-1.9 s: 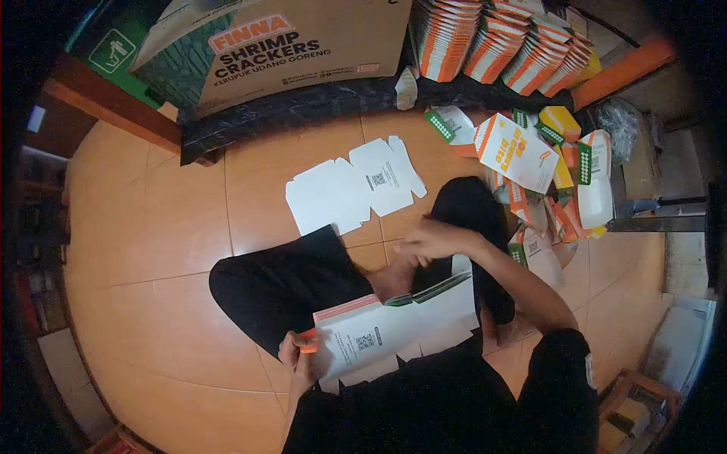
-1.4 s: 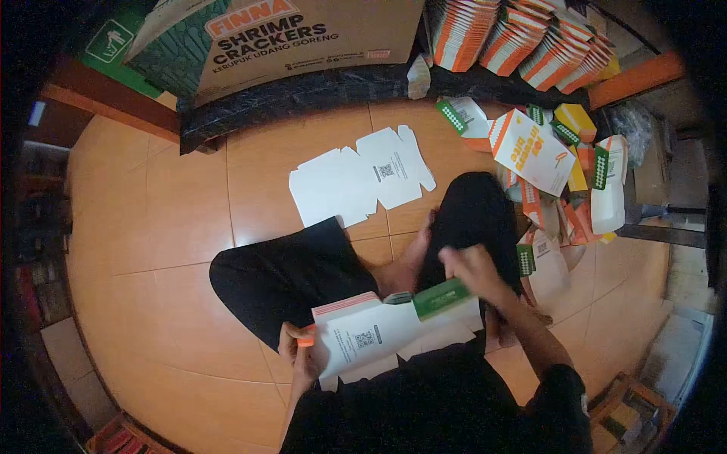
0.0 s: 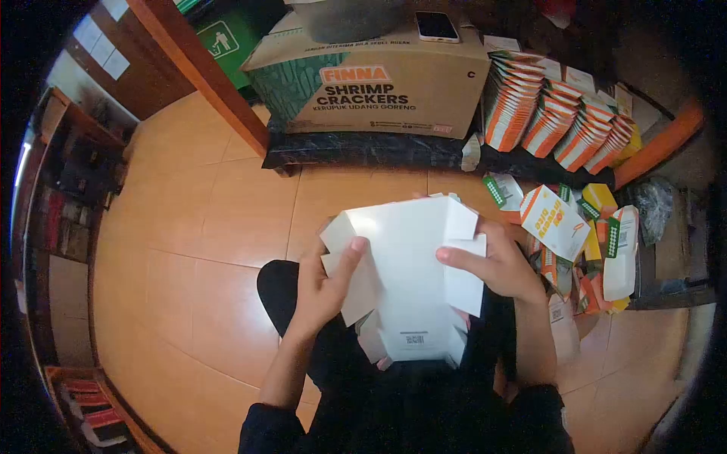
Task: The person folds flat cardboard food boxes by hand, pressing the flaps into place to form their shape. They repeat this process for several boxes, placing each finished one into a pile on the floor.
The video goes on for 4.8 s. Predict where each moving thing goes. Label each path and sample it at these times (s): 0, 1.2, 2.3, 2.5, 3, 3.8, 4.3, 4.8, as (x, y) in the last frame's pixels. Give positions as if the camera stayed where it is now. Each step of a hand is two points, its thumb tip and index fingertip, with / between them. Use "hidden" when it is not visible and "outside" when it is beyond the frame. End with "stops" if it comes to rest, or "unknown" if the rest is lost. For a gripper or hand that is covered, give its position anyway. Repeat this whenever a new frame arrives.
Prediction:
stack of flat box blanks: (407, 278) (419, 305) (414, 326) (415, 289) (411, 260) (403, 258) (419, 221) (415, 214)
left hand: (362, 242)/(355, 230) (370, 263)/(376, 271) (384, 302)/(386, 293) (386, 285)/(386, 274) (390, 281)/(390, 266) (383, 274)/(383, 261) (391, 288)/(394, 289) (395, 290)/(393, 275)
right hand: (440, 255)/(428, 212) (464, 271)/(447, 231) (453, 298)/(444, 282) (445, 302)/(444, 279) (441, 278)/(437, 261) (437, 286)/(430, 273) (429, 282)/(427, 264) (427, 288)/(422, 275)

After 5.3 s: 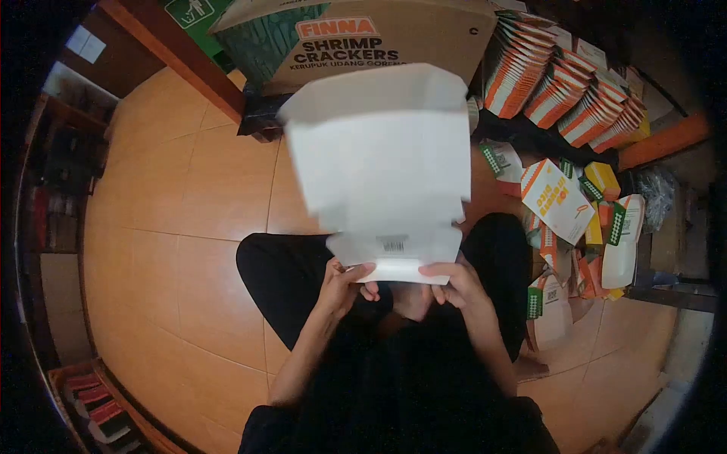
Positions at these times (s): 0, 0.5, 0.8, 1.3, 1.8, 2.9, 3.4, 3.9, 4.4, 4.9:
stack of flat box blanks: (389, 193) (374, 193) (378, 209) (247, 236) outside stops
printed cardboard food box: hidden hidden hidden hidden (341, 221) (322, 289) (295, 262) (272, 260) (251, 274) (268, 230)
left hand: (369, 268)/(372, 257) (367, 265)/(369, 264) (375, 268)/(380, 267) (397, 291)/(405, 281) (379, 266)/(385, 256) (307, 275)/(309, 267) (321, 260)/(296, 243) (304, 263)/(302, 243) (287, 253)/(283, 234) (329, 255)/(307, 238)
right hand: (426, 268)/(417, 267) (418, 262)/(411, 263) (419, 256)/(418, 244) (422, 177)/(438, 160) (330, 226)/(334, 204) (321, 249)/(319, 225) (309, 227)/(322, 216) (293, 271)/(300, 245) (268, 287)/(282, 263) (335, 205)/(350, 197)

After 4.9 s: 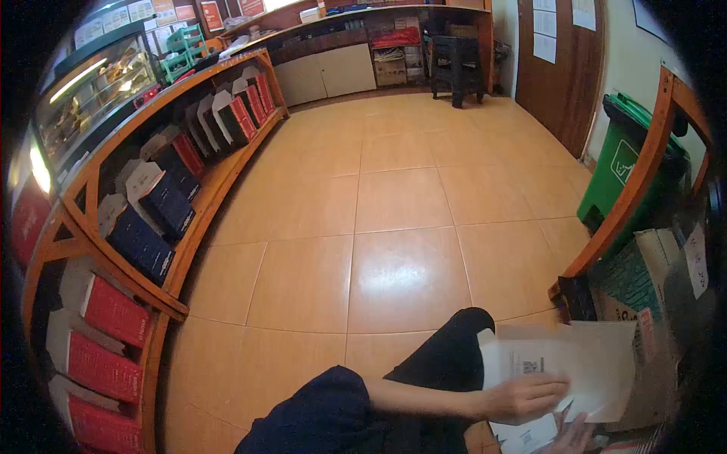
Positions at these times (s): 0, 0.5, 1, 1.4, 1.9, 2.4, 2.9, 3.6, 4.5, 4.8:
printed cardboard food box: (554, 372) (542, 371) (547, 374) (543, 358) (579, 354) (511, 364) (522, 355) (546, 386) (530, 376) (548, 378)
left hand: (542, 413)/(558, 401) (541, 404)/(549, 393) (544, 403)/(547, 398) (549, 381)/(554, 364) (535, 419)/(543, 408) (545, 401)/(540, 406) (546, 397)/(548, 391) (553, 401)/(560, 391) (544, 411)/(547, 399) (547, 354)/(549, 342)
right hand: (585, 413)/(580, 414) (562, 404)/(576, 390) (558, 401)/(566, 397) (545, 393)/(567, 377) (570, 413)/(571, 411) (554, 402)/(563, 392) (544, 402)/(552, 401) (562, 420)/(563, 417) (548, 407)/(561, 395) (554, 411)/(572, 399)

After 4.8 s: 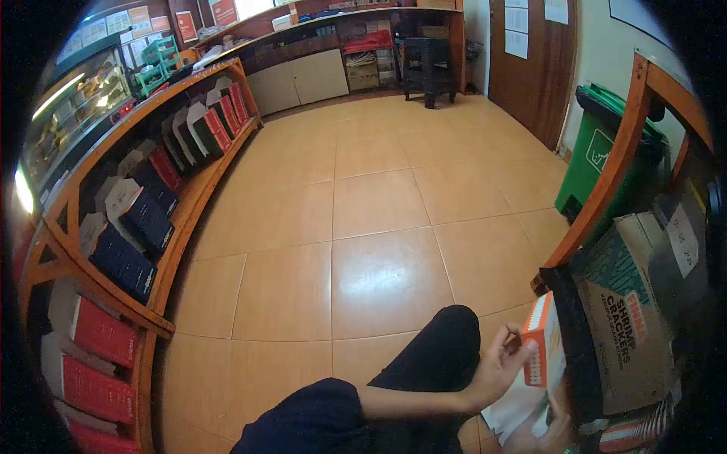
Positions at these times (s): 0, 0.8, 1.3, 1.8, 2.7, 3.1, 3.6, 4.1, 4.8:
printed cardboard food box: (534, 369) (500, 365) (501, 348) (502, 369) (519, 370) (532, 367) (521, 407) (505, 395) outside
left hand: (531, 345)/(533, 333) (521, 405)/(533, 391) (528, 395)/(536, 377) (529, 411)/(543, 396) (541, 400)/(545, 398) (541, 396)/(543, 398) (538, 411)/(558, 386) (543, 371)/(548, 364) outside/(571, 431)
right hand: (544, 401)/(561, 387) (551, 405)/(559, 399) (540, 398)/(565, 383) (560, 409)/(564, 399) (544, 416)/(555, 407) (558, 425)/(578, 412) (557, 412)/(558, 406) (534, 426)/(551, 415) outside

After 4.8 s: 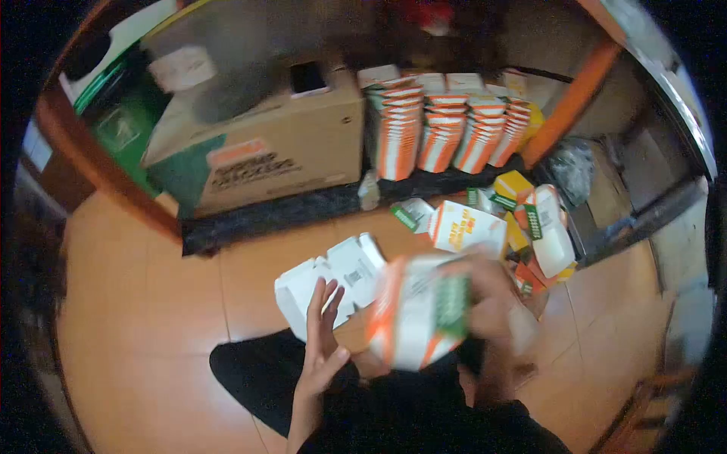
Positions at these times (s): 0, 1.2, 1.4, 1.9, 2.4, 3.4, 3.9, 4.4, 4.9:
printed cardboard food box: (418, 311) (527, 255) stops
printed cardboard food box: hidden (290, 307) (302, 301) (321, 348) (338, 345) (230, 331) (221, 346) (231, 357) (240, 341)
left hand: (351, 343)/(328, 285) (291, 312)/(273, 293) (289, 314)/(272, 304) (263, 340)/(265, 331) (252, 347)/(245, 351) (252, 346)/(240, 339) (300, 344)/(254, 315) (253, 342)/(238, 326) (260, 343)/(258, 327)
right hand: (449, 297)/(442, 276) (315, 314)/(309, 305) (326, 286)/(323, 277) (286, 322)/(278, 300) (270, 348)/(255, 335) (272, 349)/(263, 337) (276, 320)/(269, 280) (271, 347)/(239, 330) (270, 335)/(272, 329)

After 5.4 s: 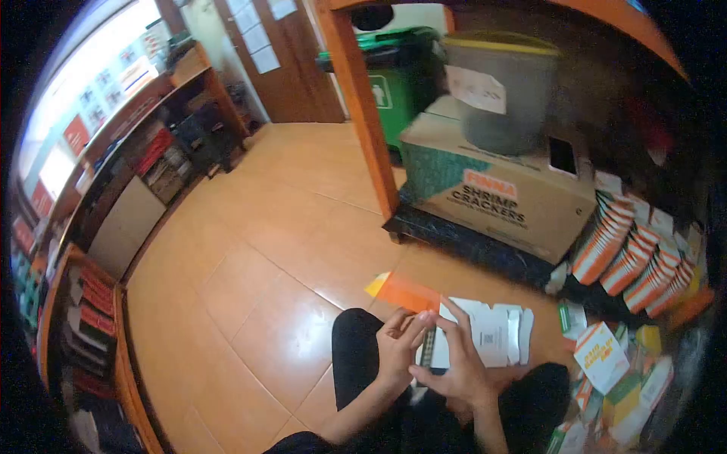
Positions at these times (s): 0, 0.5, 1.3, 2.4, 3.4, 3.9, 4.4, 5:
printed cardboard food box: (411, 312) (431, 281) (400, 326) (428, 351) (402, 312) (397, 319) (392, 337) (383, 337)
left hand: (421, 315)/(420, 304) (452, 354)/(450, 333) (435, 333)/(444, 330) (435, 334)/(426, 318) (377, 310)/(377, 304) (444, 337)/(434, 311) (442, 344)/(433, 320) (443, 346)/(436, 324)
right hand: (420, 357)/(440, 310) (484, 316)/(480, 319) (452, 346)/(446, 336) (465, 341)/(467, 334) (444, 337)/(448, 320) (478, 333)/(480, 330) (449, 349)/(450, 342) (427, 342)/(428, 312)

